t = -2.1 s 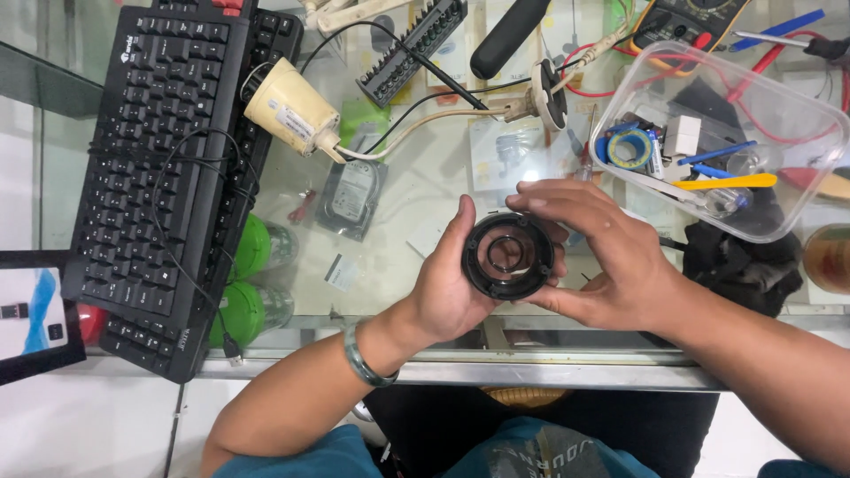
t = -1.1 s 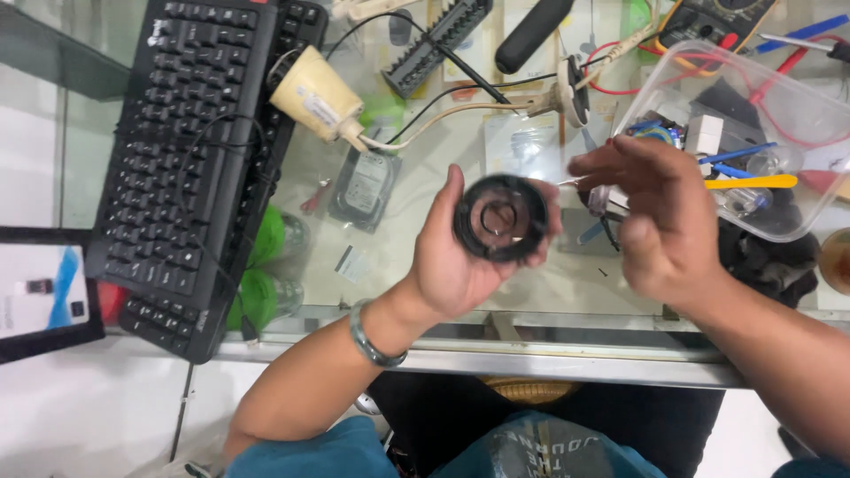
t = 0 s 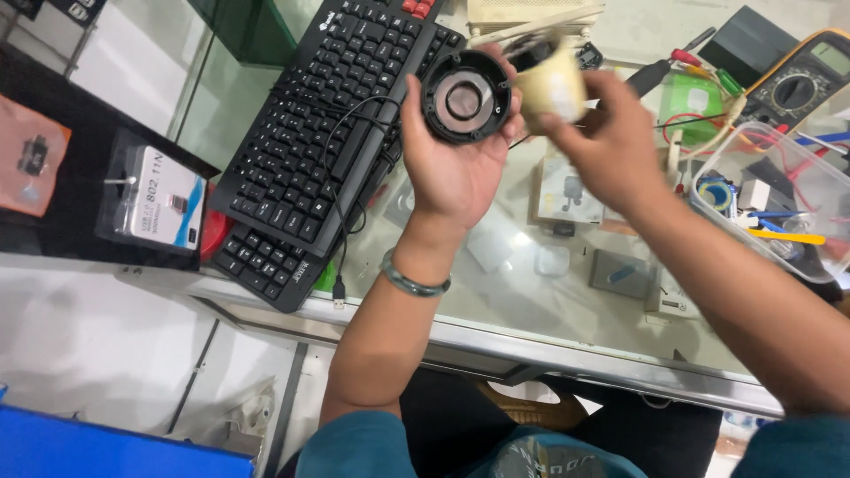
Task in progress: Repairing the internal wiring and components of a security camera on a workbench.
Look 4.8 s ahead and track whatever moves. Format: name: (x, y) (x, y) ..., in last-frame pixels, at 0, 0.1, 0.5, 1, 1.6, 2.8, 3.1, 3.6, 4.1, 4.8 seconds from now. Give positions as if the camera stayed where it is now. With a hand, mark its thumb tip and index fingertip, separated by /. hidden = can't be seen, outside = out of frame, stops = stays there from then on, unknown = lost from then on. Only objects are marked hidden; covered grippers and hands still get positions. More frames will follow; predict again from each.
black round camera front cover: (465, 97) (472, 102) (524, 134) (472, 228) (453, 274) (425, 287) (428, 274) (434, 250) stops
cream bullet security camera: (550, 80) (610, 77) (683, 160) (608, 210) (541, 241) (485, 195) (486, 188) (486, 188) (491, 185) (547, 193)
thin black gasket ring: hidden hidden hidden hidden hidden (508, 280) (508, 280) (513, 275) (622, 245) (714, 242)
left hand: (414, 74)/(498, 55) (418, 79)/(506, 61) (470, 104)/(557, 98) (417, 220)/(484, 184) (405, 298)/(441, 233) (376, 293)/(424, 250) (386, 280)/(416, 238) (412, 238)/(415, 226) (511, 198)/(418, 149) (576, 222)/(496, 139)
right hand: (542, 117)/(566, 86) (603, 128)/(641, 82) (665, 216)/(730, 132) (624, 246)/(663, 182) (576, 248)/(577, 210) (506, 226)/(508, 179) (520, 242)/(528, 227) (527, 255)/(529, 250) (643, 217)/(650, 220) (743, 208)/(752, 213)

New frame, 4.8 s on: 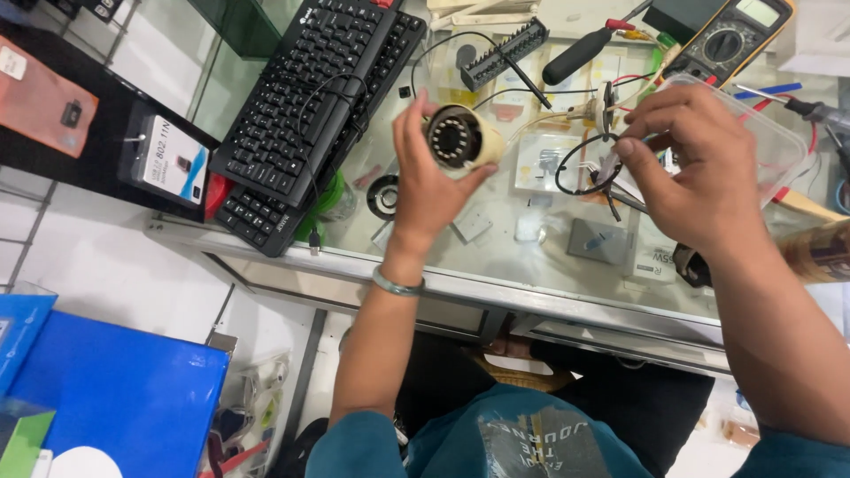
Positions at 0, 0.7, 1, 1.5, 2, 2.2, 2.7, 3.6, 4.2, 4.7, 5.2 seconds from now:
cream bullet security camera: (464, 137) (539, 177) (534, 177) (531, 175) stops
thin black gasket ring: (588, 163) (545, 176) (538, 175) (531, 174) stops
left hand: (500, 166)/(421, 93) (542, 194)/(508, 145) (538, 192)/(508, 146) (537, 196)/(509, 175) (533, 195)/(512, 175) (534, 194)/(510, 170) (531, 196)/(509, 172) (538, 194)/(509, 170) (546, 189)/(500, 170) stops
right hand: (622, 136)/(630, 140) (573, 161)/(581, 164) (561, 158)/(569, 162) (559, 152)/(567, 159) (553, 153)/(559, 160) (553, 151)/(560, 154) (547, 145)/(553, 143) (554, 143)/(562, 145) (572, 206)/(548, 202) (553, 203)/(543, 207) (548, 204)/(541, 207)

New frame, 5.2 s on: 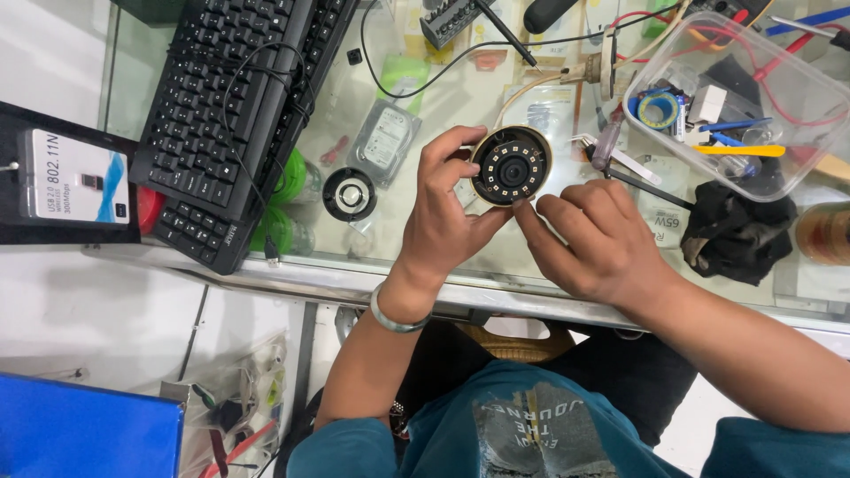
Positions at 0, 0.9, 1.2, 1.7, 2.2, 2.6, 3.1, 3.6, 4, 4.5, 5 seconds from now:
cream bullet security camera: (511, 166) (516, 166) (522, 172) (531, 184) (522, 194) (509, 203) (500, 37) (500, 90) (507, 108) stops
metal tweezers: (631, 163) (631, 163) (631, 163) (631, 163) (631, 163) (631, 163) hidden hidden hidden (599, 144) (483, 120)
left hand: (524, 181)/(473, 169) (527, 186)/(481, 189) (532, 198)/(486, 192) (512, 211)/(496, 196) (491, 216)/(495, 218) (509, 251)/(454, 161) (518, 102)/(490, 4) (518, 133)/(498, 45) (513, 139)/(502, 61) stops
right hand: (533, 207)/(524, 211) (555, 182)/(558, 168) (539, 194)/(566, 123) (527, 214)/(561, 140) (522, 220)/(548, 154) (511, 232)/(539, 167) (672, 123)/(665, 122) (644, 182)/(636, 184) (632, 193)/(661, 187) (662, 177)/(653, 137) (548, 114)/(524, 128)

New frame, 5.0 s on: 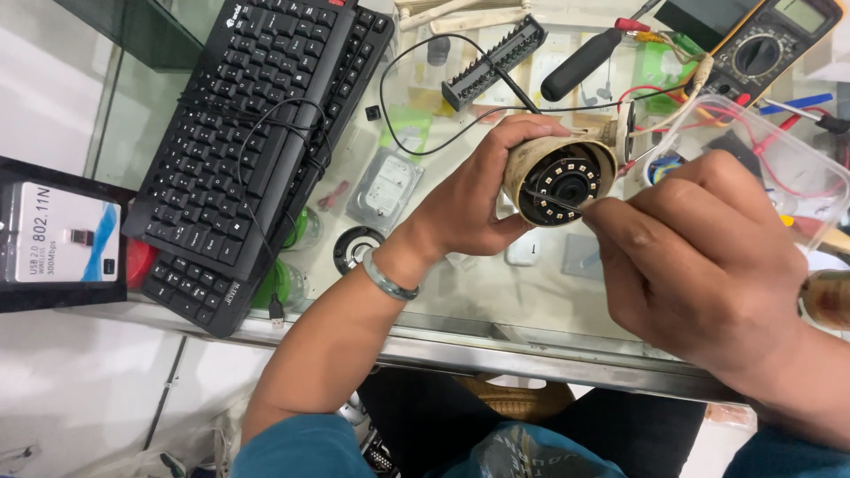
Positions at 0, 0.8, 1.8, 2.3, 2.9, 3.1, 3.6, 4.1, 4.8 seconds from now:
metal tweezers: (558, 202) (557, 204) (557, 200) (558, 222) (553, 220) (556, 219) (575, 200) (583, 181) (606, 169)
right hand: (625, 199)/(594, 209) (619, 195)/(589, 208) (611, 195)/(587, 201) (620, 218)/(584, 229) (606, 223)/(577, 226) (611, 221)/(580, 225) (648, 196)/(604, 205) (638, 176)/(607, 189) (689, 173)/(641, 187)

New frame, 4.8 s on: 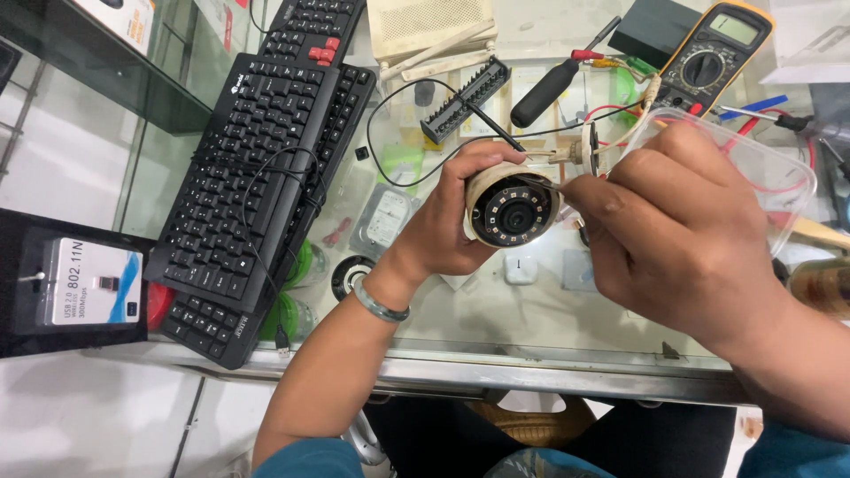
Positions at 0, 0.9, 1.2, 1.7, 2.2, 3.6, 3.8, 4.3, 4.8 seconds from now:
cream bullet security camera: (511, 204) (504, 195) (499, 192) stops
metal tweezers: (541, 182) (544, 173) (547, 172) (552, 173) (558, 179) (564, 194) stops
left hand: (517, 227)/(498, 165) (511, 217)/(486, 155) (508, 216)/(484, 153) stops
right hand: (613, 179)/(578, 195) (614, 180)/(578, 183) (603, 181)/(578, 186) (614, 187)/(578, 185) (609, 190)/(584, 192) (614, 196)/(598, 207) (619, 195)/(598, 208) (608, 188)/(592, 204) (603, 189)/(595, 203)

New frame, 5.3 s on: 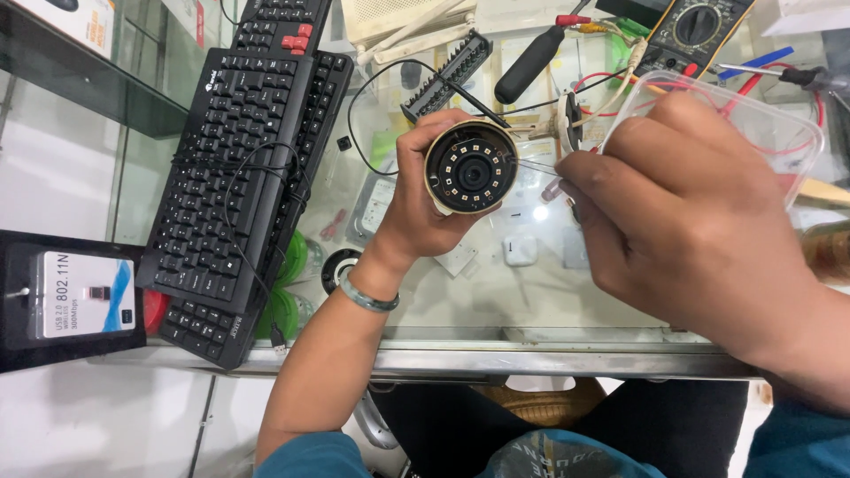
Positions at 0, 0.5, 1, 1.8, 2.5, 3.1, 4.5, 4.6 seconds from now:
cream bullet security camera: (471, 167) (473, 168) (470, 162) (474, 160) (464, 151) (459, 151) (481, 181) (480, 181)
metal tweezers: (537, 166) (536, 166) (542, 156) (540, 154) (553, 145) (574, 102) (536, 172) (535, 172)
left hand: (496, 202)/(450, 133) (497, 203)/(451, 132) (495, 200)/(448, 131) (497, 197)/(451, 133) (492, 206)/(445, 130) (489, 207)/(439, 130) (505, 223)/(454, 146) (505, 223)/(454, 146)
right hand: (581, 165)/(568, 171) (579, 162)/(568, 164) (584, 145)/(574, 155) (596, 142)/(578, 153) (603, 136)/(590, 130) (613, 127)/(616, 97) (600, 142)/(573, 177) (601, 143)/(574, 178)

